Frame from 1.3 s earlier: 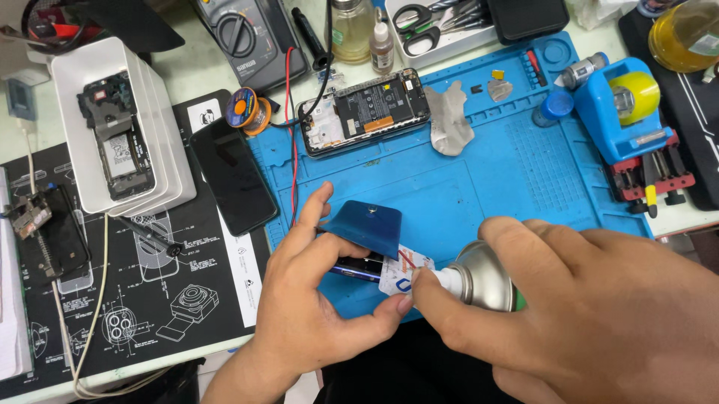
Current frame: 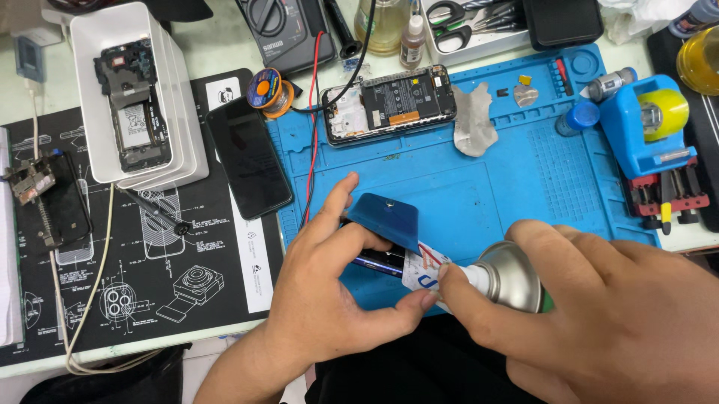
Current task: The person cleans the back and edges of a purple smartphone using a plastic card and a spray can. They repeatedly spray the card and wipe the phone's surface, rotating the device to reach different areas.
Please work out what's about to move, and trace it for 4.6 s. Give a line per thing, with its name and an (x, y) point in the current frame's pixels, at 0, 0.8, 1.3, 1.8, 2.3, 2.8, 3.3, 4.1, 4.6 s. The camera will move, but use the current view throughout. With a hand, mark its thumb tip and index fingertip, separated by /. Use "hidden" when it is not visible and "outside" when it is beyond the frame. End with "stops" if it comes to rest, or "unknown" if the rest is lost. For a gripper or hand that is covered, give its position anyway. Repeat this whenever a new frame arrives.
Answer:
left hand: (419, 300)/(390, 257) (424, 279)/(389, 243) (426, 264)/(391, 236) (402, 228)/(400, 222) (399, 231)/(403, 216) (398, 233)/(403, 211) (389, 249)/(399, 220) (387, 250)/(401, 219) (362, 256)/(376, 233)
right hand: (524, 330)/(455, 285) (586, 161)/(685, 82) (428, 261)/(439, 239) (428, 255)/(434, 237) (462, 244)/(479, 231) (436, 257)/(443, 236) (441, 256)/(450, 235) (435, 253)/(437, 236) (462, 238)/(468, 229)

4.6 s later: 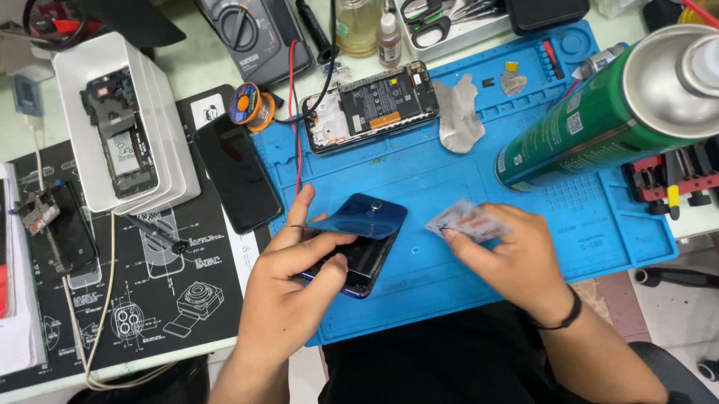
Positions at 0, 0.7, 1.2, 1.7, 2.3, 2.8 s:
left hand: (339, 265)/(352, 240) (340, 307)/(342, 284) (358, 317)/(359, 289) (365, 305)/(363, 273) (379, 322)/(362, 213) (408, 278)/(386, 199)
right hand: (444, 236)/(450, 227) (413, 262)/(419, 190) (427, 235)/(424, 186) (453, 220)/(448, 189) (453, 236)/(460, 206) (446, 226)/(452, 209)

